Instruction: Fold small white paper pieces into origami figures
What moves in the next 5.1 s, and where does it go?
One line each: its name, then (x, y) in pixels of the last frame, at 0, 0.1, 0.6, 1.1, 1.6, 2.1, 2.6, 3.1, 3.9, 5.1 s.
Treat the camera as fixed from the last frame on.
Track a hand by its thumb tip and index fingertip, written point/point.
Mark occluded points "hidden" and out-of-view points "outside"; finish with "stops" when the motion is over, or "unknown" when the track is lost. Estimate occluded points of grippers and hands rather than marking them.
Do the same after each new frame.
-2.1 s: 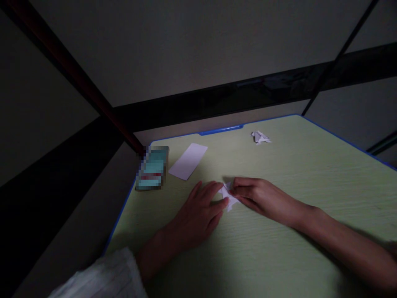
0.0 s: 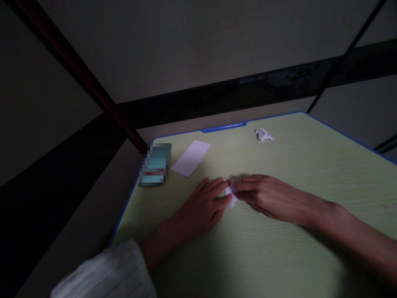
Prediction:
right hand: (241, 197)/(238, 202) (245, 197)/(240, 203) (248, 198)/(239, 204) (253, 201)/(246, 209) (247, 208)/(238, 195) (242, 213)/(233, 190) (239, 208)/(232, 188) (237, 210)/(227, 185) (250, 210)/(259, 208) (244, 201)/(250, 208)

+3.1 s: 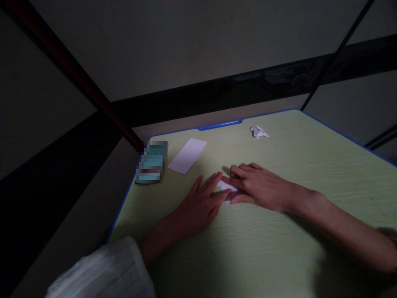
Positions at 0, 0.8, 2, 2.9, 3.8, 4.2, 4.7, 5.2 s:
white origami figure: (228, 190) (228, 189) (228, 187) (227, 193) (227, 189) (228, 189) (226, 183) (217, 177)
left hand: (217, 203)/(231, 192) (218, 203)/(232, 193) (218, 203)/(233, 191) (220, 204)/(229, 189) (220, 206)/(230, 189) (219, 209)/(230, 197) (218, 192)/(215, 168) (221, 187)/(221, 197)
right hand: (230, 204)/(222, 182) (242, 204)/(251, 203) (237, 196)/(244, 202) (232, 195)/(233, 198) (226, 191)/(237, 186) (231, 191)/(237, 186) (225, 193)/(231, 189) (217, 193)/(225, 194)

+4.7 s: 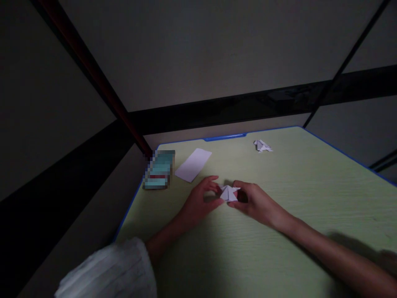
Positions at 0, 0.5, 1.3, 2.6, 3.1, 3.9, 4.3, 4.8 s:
white origami figure: (230, 194) (222, 187) (226, 190) (220, 201) (226, 196) (224, 198) (225, 202) (221, 203)
left hand: (222, 201)/(220, 178) (226, 196)/(225, 207) (222, 196)/(215, 218) (216, 188)/(211, 196) (217, 194)/(213, 203) (217, 194)/(211, 213) (222, 196)/(214, 202) (213, 188)/(213, 204)
right hand: (228, 204)/(235, 200) (222, 201)/(229, 203) (226, 200)/(236, 219) (220, 206)/(229, 212) (227, 190)/(234, 198) (227, 192)/(239, 204) (224, 198)/(241, 206) (221, 199)/(236, 207)

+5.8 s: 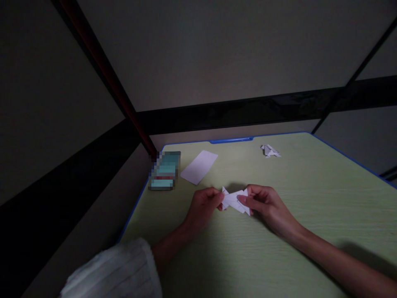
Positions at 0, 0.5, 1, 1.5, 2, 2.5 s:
white origami figure: (234, 200) (230, 195) (231, 199) (270, 157) (293, 158) (293, 158)
left hand: (224, 194)/(223, 207) (220, 189)/(217, 202) (220, 189)/(218, 202) (216, 186)/(216, 193) (218, 188)/(217, 194) (220, 189)/(220, 198)
right hand: (236, 197)/(249, 207) (237, 197)/(243, 202) (236, 203)/(244, 208) (270, 165)/(277, 169) (300, 159)/(303, 162) (290, 163)/(298, 160)

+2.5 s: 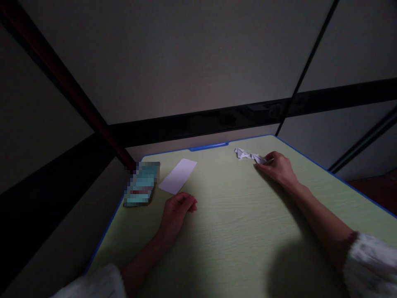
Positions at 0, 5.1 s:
white origami figure: (259, 160) (244, 153)
left hand: (194, 196)/(195, 206) (188, 185)/(191, 183)
right hand: (258, 164)/(264, 161) (154, 293)/(157, 286)

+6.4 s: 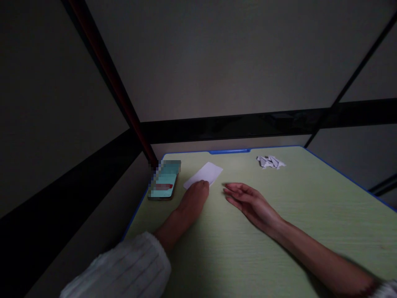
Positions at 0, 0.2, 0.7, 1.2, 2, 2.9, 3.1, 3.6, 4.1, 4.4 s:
stack of white paper sheets: (204, 175) (215, 180) (213, 189) (225, 190) (229, 200) (219, 196) (219, 197) (219, 199) (221, 188) (209, 179)
single white paper sheet: hidden hidden hidden (234, 189) (232, 194) (254, 179) (254, 178) (254, 179) (252, 179) (240, 187)
left hand: (204, 190)/(209, 194) (209, 190)/(207, 187) (213, 199)/(207, 186) (234, 213)/(236, 204) (239, 204)/(233, 207) (212, 193)/(208, 180) (213, 195)/(210, 181) (212, 197)/(212, 181) (224, 211)/(228, 202) (214, 181)/(220, 184)
right hand: (232, 194)/(231, 187) (236, 192)/(234, 184) (231, 199)/(233, 189) (227, 198)/(238, 204) (233, 196)/(235, 204) (266, 178)/(267, 173) (266, 178)/(267, 173) (265, 179)/(265, 171) (263, 179)/(263, 175) (251, 186)/(255, 188)

